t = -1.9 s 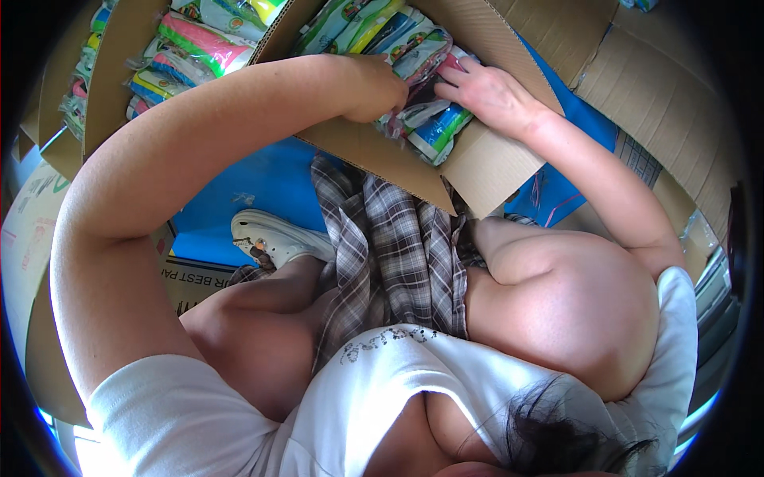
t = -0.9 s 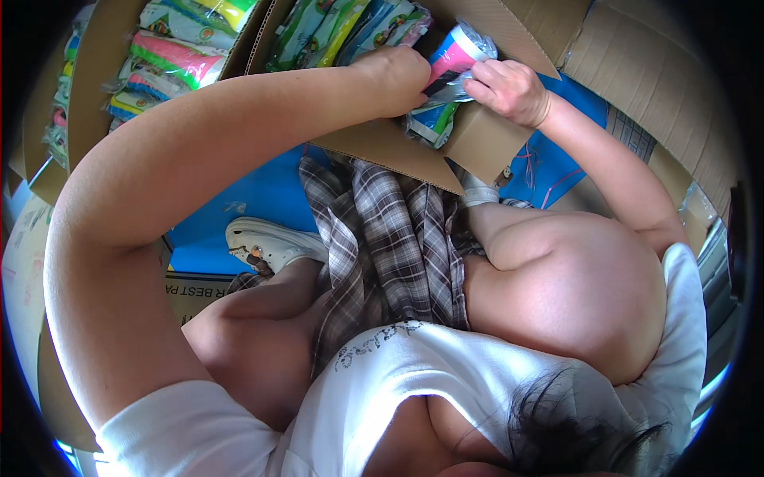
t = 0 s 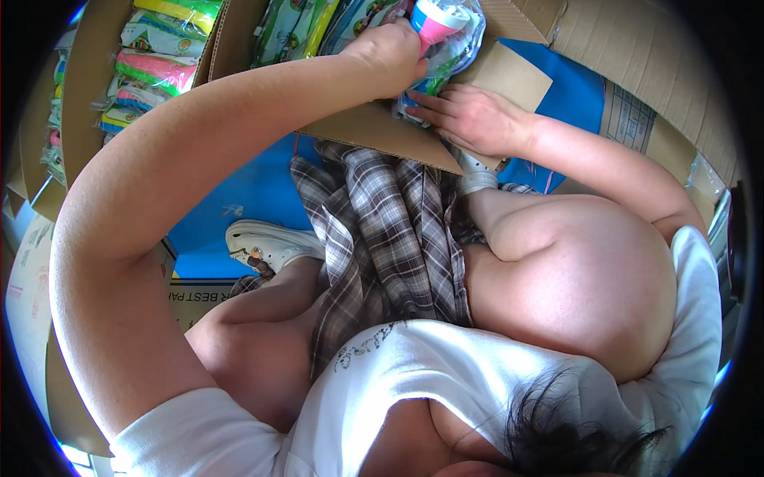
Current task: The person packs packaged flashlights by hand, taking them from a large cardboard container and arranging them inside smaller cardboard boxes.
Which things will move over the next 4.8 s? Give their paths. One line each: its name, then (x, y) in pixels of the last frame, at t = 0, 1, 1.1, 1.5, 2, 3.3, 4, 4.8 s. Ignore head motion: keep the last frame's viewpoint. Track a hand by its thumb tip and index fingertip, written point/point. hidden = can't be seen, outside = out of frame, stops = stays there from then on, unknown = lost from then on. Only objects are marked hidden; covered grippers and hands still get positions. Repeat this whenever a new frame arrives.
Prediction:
pink and blue packaged flashlight: (432, 30) (418, 39) (417, 39) (412, 56) (415, 62) (410, 78) (413, 57) (409, 66)
left hand: (412, 70)/(402, 54) (399, 100)/(379, 86) (391, 109)/(376, 95) (390, 119)/(393, 99) (396, 111)/(391, 95) (373, 56)/(388, 31) (390, 115)/(387, 93) (307, 87)/(320, 59)
right hand: (448, 131)/(414, 109) (449, 77)/(442, 56) (439, 55)/(430, 33) (424, 60)/(422, 51) (425, 60)/(418, 48) (437, 57)/(422, 44) (448, 80)/(425, 44) (421, 136)/(410, 122)

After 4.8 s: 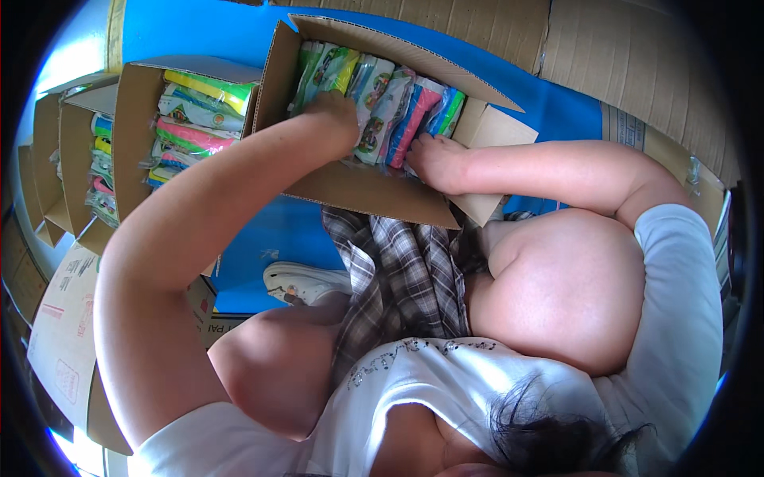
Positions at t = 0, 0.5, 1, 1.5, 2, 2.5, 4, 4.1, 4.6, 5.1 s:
small open cardboard box: (382, 117) (382, 117) (372, 117) (390, 94) (384, 99) (396, 97) stops
pink and green packaged flashlight: hidden hidden outside outside (553, 67) (339, 109) (368, 53) (365, 65) (351, 176) (317, 105)
pink packaged flashlight with black panel: hidden hidden outside outside outside outside outside outside outside (426, 129)
left hand: (328, 141)/(336, 114) (323, 140)/(332, 125) (342, 30)/(324, 22) (321, 25)/(302, 34) (324, 38)/(311, 38) (253, 38)/(267, 11) (366, 132)/(377, 30) (365, 144)/(393, 49) (371, 191)/(357, 91) (330, 123)/(318, 80)
right hand: (430, 176)/(419, 164) (428, 169)/(426, 159) outside outside (486, 52)/(461, 28) (380, 145)/(348, 123) outside outside outside (463, 170)/(438, 154)

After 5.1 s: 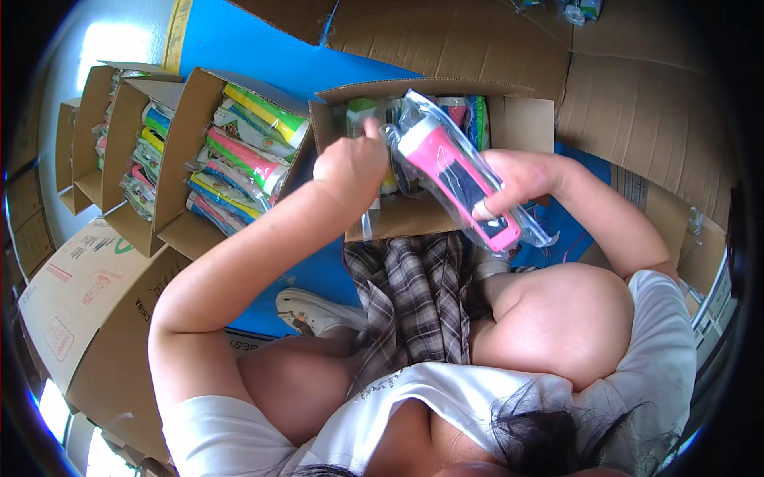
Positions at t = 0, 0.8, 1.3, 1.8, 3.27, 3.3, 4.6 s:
pink and green packaged flashlight: (368, 149) (366, 145) (349, 140) stops
pink packaged flashlight with black panel: (457, 181) (401, 147) (396, 144) (405, 148) (379, 134) stops
blue and green packaged flashlight: hidden hidden hidden hidden outside outside (423, 167)
left hand: (371, 169)/(366, 129) (370, 204)/(374, 190) (385, 210)/(389, 204) (370, 224)/(330, 150) (410, 215)/(397, 194) (405, 217)/(391, 196) (387, 214)/(387, 198)
right hand: (484, 220)/(463, 206) (391, 163)/(406, 156) (403, 169)/(409, 163) (395, 134)/(408, 131) outside outside (439, 157)/(436, 156)

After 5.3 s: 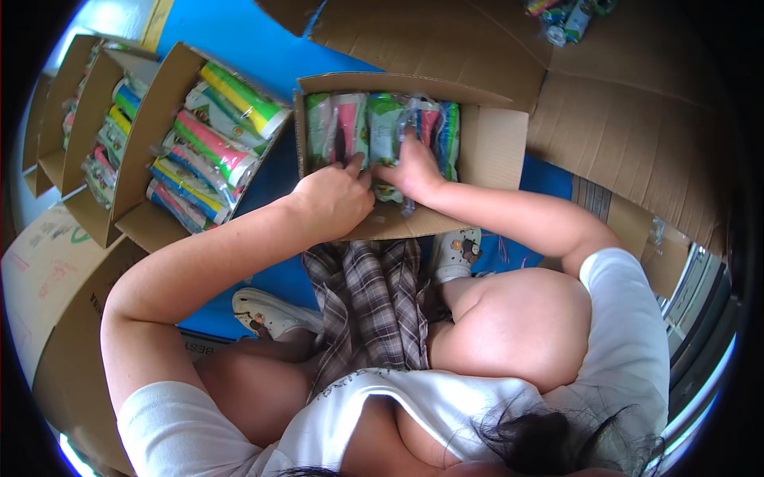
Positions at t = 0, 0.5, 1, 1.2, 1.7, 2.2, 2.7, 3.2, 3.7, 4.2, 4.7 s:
blue and green packaged flashlight: (386, 143) (371, 131) stops
green packaged flashlight: (578, 20) (578, 20) (578, 20) (560, 23) (414, 30) (415, 135) (416, 144) (392, 140) stops
pink and yellow packaged flashlight: (544, 6) (544, 6) (544, 6) (544, 6) (544, 6) (544, 6) (544, 6) (544, 6) (572, 9) (571, 10) (503, 43)
left hand: (354, 211)/(352, 197) (384, 209)/(391, 198) (372, 206)/(383, 189) (359, 215)/(372, 193) (359, 202)/(374, 176) (364, 196)/(374, 174) (378, 197)/(382, 178) (392, 209)/(414, 181) (364, 212)/(396, 188) stops
right hand: (375, 168)/(403, 138) (404, 175)/(404, 164) (609, 53)/(618, 42) (572, 33)/(587, 28) (575, 55)/(579, 26) (441, 172)/(449, 118) (409, 181)/(430, 145) (535, 20)/(526, 13) (555, 11)/(557, 8) (528, 17)/(535, 14) (500, 64)/(491, 34)

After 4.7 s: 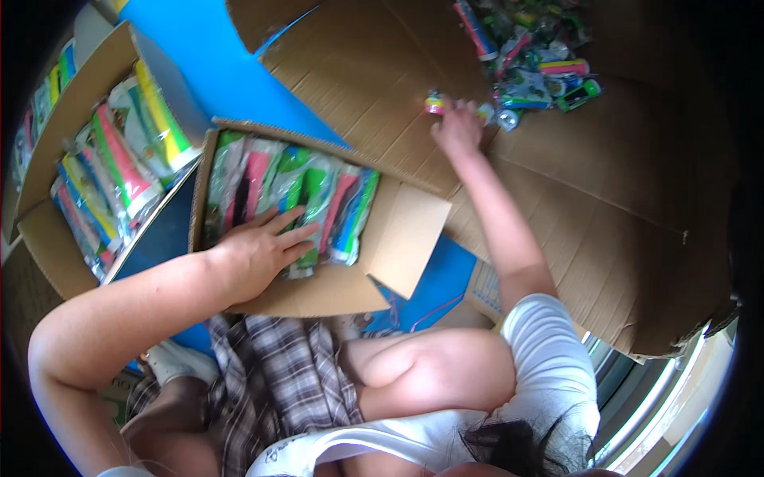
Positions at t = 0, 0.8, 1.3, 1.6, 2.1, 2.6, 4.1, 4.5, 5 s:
small open cardboard box: (304, 215) (304, 215) (304, 215) (304, 215) (304, 215) (304, 215) (304, 215) (304, 215) (320, 230)
pink and yellow packaged flashlight: (451, 107) (380, 237) (357, 207) (347, 203) (337, 199) (359, 194) (360, 209) stops
blue packaged flashlight: (525, 101) (525, 101) (525, 101) (525, 101) (537, 103) (530, 96) (368, 204) (382, 230) (382, 230)
left hand: (272, 266)/(310, 242) (289, 259)/(325, 234) (305, 261)/(327, 242) (325, 263)/(350, 248) (315, 269)/(345, 260) (325, 262)/(354, 250) (337, 240)/(368, 196) (288, 227)/(329, 193) (251, 199)/(267, 160)
right hand: (440, 126)/(443, 95) (370, 205)/(384, 208) (337, 184)/(362, 175) (429, 146)/(414, 156) (522, 115)/(532, 95) (534, 102)/(553, 97) (370, 237)/(375, 205) (393, 232)/(399, 194) (424, 184)/(413, 170)

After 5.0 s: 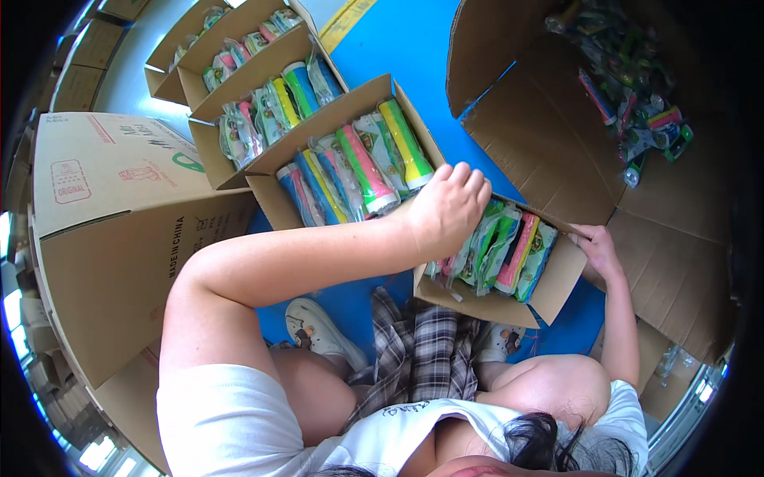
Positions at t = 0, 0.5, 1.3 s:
small open cardboard box: (492, 256) (429, 275) (438, 261)
left hand: (456, 212)/(471, 189) (350, 253)/(360, 237) (177, 418)/(178, 404)
right hand: (572, 235)/(565, 224) (494, 218)/(484, 210) (656, 360)/(649, 362)

